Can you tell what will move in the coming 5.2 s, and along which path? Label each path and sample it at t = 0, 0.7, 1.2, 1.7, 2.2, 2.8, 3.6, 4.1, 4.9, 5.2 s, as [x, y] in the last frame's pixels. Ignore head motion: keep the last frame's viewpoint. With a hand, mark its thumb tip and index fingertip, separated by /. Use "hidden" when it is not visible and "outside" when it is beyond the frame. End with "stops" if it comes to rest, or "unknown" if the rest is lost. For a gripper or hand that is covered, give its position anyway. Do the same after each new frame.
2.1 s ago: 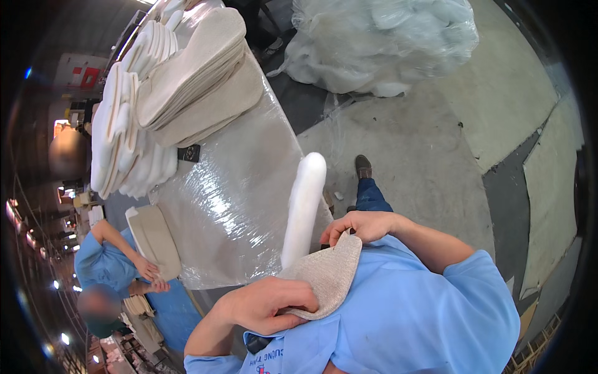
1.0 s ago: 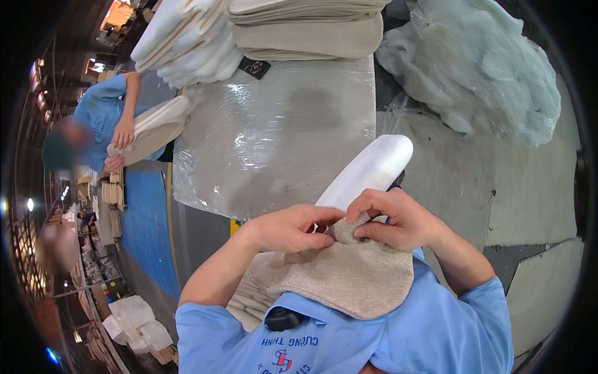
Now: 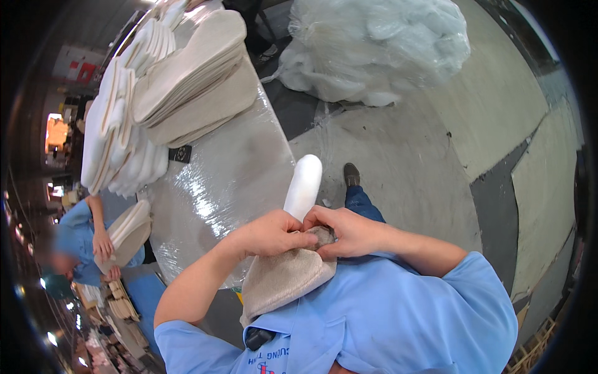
beige fabric cushion cover: [285, 279] [287, 269] [285, 264] [282, 260] [269, 236] [275, 236] [278, 221] [285, 220] [313, 230] [320, 230]
white padded cushion insert: [301, 194] [301, 194] [301, 194] [301, 194] [302, 168] [305, 168] [305, 169] hidden hidden hidden
left hand: [313, 239]/[304, 243] [320, 230]/[315, 240] [322, 230]/[305, 233] [299, 223]/[296, 220] [296, 197]/[321, 176] [306, 193]/[311, 182] [307, 173]/[313, 180] [311, 171]/[317, 179] [324, 174]/[327, 179] [324, 173]/[325, 180]
right hand: [321, 254]/[306, 228] [318, 240]/[322, 240] [324, 229]/[331, 225] [319, 234]/[318, 229] [311, 201]/[312, 197] [311, 196]/[307, 190] [316, 176]/[305, 182] [316, 178]/[315, 190] [330, 174]/[318, 183] [327, 177]/[318, 190]

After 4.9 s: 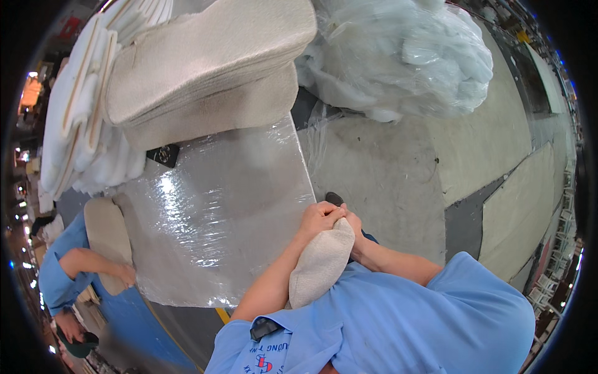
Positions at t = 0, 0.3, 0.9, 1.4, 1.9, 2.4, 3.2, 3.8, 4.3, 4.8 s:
beige fabric cushion cover: [320, 262] [328, 263] [323, 272] [326, 284] [342, 271] [336, 277] [329, 274] [320, 293] [328, 282] [325, 281]
white padded cushion insert: hidden hidden [311, 237] [300, 261] [312, 258] [306, 258] [290, 267] [283, 286] [290, 281] [287, 279]
left hand: [343, 210]/[342, 213] [340, 207]/[338, 211] [305, 245]/[304, 249] [287, 321]/[286, 318] [275, 317]/[278, 318] [285, 319]/[286, 315] [307, 273]/[305, 271] [283, 332]/[272, 328] [318, 295]/[314, 292] [301, 286]/[301, 284]
right hand: [340, 203]/[326, 211] [337, 205]/[324, 217] [335, 196]/[316, 211] [338, 196]/[322, 216] [348, 188]/[338, 203] [345, 191]/[340, 200] [324, 229]/[323, 226] [308, 278]/[305, 271] [313, 250]/[313, 246] [314, 255]/[316, 252]

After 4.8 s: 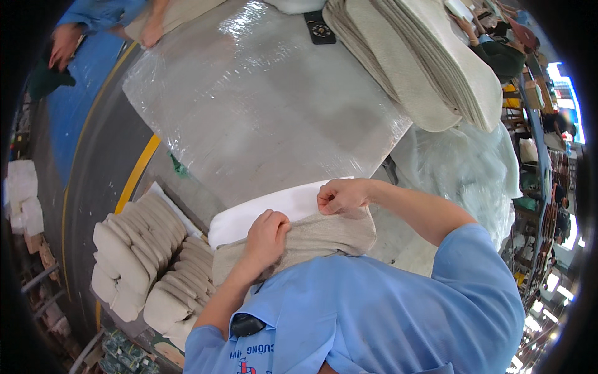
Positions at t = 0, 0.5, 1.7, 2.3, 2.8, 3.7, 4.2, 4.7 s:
beige fabric cushion cover: [308, 241] [320, 240] [314, 268] [289, 253] [282, 259] [289, 261] [286, 253] [282, 249]
white padded cushion insert: [283, 208] [276, 206] [274, 225] [278, 204] [276, 230] [309, 226] [317, 223] [318, 220]
left hand: [287, 225]/[287, 223] [318, 222]/[312, 221] [318, 252]/[314, 249] [315, 228]/[318, 228] [306, 243]/[313, 248] [295, 258]/[295, 264] [299, 219]/[298, 213] [310, 220]/[306, 214]
right hand: [323, 215]/[326, 214] [324, 204]/[331, 202] [329, 241]/[335, 236] [329, 226]/[336, 229] [329, 241]/[330, 233] [334, 232]/[334, 220] stops

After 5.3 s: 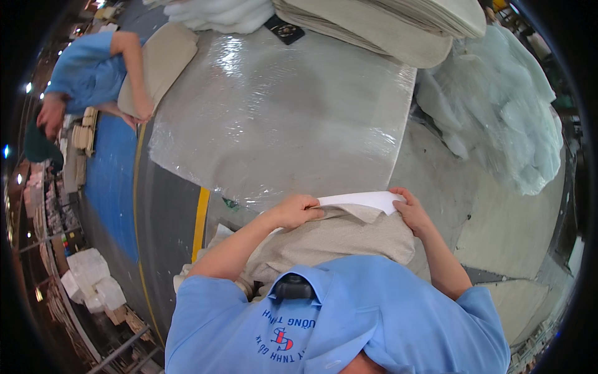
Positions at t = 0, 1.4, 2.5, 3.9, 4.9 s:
beige fabric cushion cover: [332, 239] [329, 212] [358, 191] [367, 194] [364, 206]
white padded cushion insert: [355, 200] [263, 212] [405, 129] [389, 149] [401, 169]
left hand: [322, 211]/[318, 209] [220, 202]/[225, 205] [363, 174]/[368, 160] [374, 132]/[373, 140] [395, 152]/[386, 158]
right hand: [394, 204]/[390, 193] [395, 184]/[395, 170] [361, 180]/[353, 169] [388, 165]/[377, 168] [394, 194]/[377, 194]

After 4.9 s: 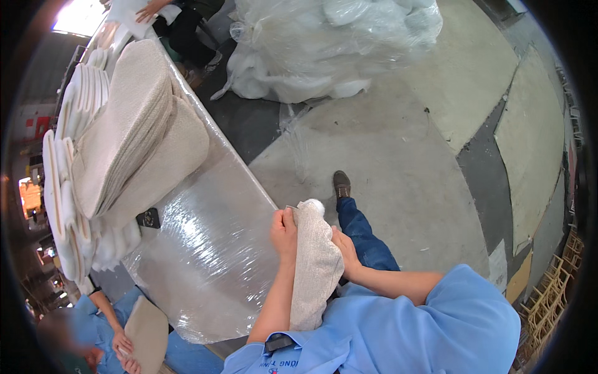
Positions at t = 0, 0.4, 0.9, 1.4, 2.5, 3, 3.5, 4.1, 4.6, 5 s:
beige fabric cushion cover: [314, 268] [325, 268] [337, 277] [337, 281] [347, 274] [338, 278] [337, 283] [298, 271] [305, 265] [322, 262]
white padded cushion insert: [312, 206] [325, 206] [340, 217] [332, 219] hidden hidden hidden hidden hidden hidden
left hand: [288, 209]/[290, 217] [306, 205]/[304, 213] [324, 220]/[320, 227] [331, 223]/[326, 227] [331, 212]/[324, 223] [327, 217]/[319, 229] [323, 222]/[319, 231] [290, 243]/[285, 245] [281, 230]/[277, 234] [287, 230]/[284, 234]
right hand: [329, 229]/[320, 240] [329, 221]/[320, 229] [346, 232]/[340, 236] [340, 223]/[338, 221] [335, 213]/[342, 216] [329, 216]/[329, 223] [322, 224]/[324, 229] [345, 231]/[331, 236] [343, 216]/[331, 227] [334, 218]/[326, 229]

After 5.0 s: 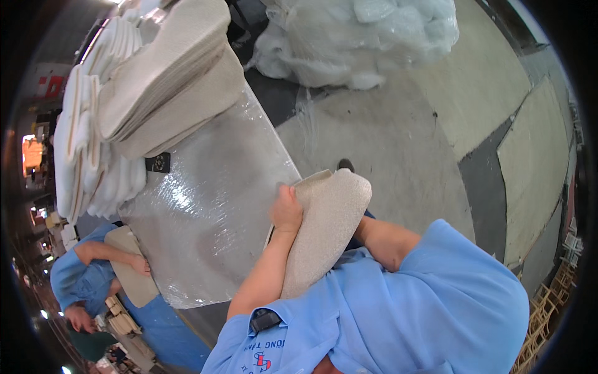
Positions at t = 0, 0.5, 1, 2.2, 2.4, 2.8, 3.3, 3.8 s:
beige fabric cushion cover: [322, 229] [326, 228] [323, 245] [320, 252] [320, 253] [333, 259] [339, 256] [333, 258]
left hand: [294, 190]/[290, 196] [310, 194]/[302, 198] [318, 208]/[308, 212] [337, 198]/[330, 204] [333, 203]/[324, 207] [335, 204]/[328, 207] [364, 202]/[364, 209] [359, 192]/[358, 204]
right hand: [339, 187]/[329, 200] [328, 190]/[320, 201] [327, 212]/[320, 219] [353, 205]/[341, 211] [343, 200]/[333, 210] [334, 205]/[338, 213] [337, 209]/[332, 217] [335, 207]/[331, 214]

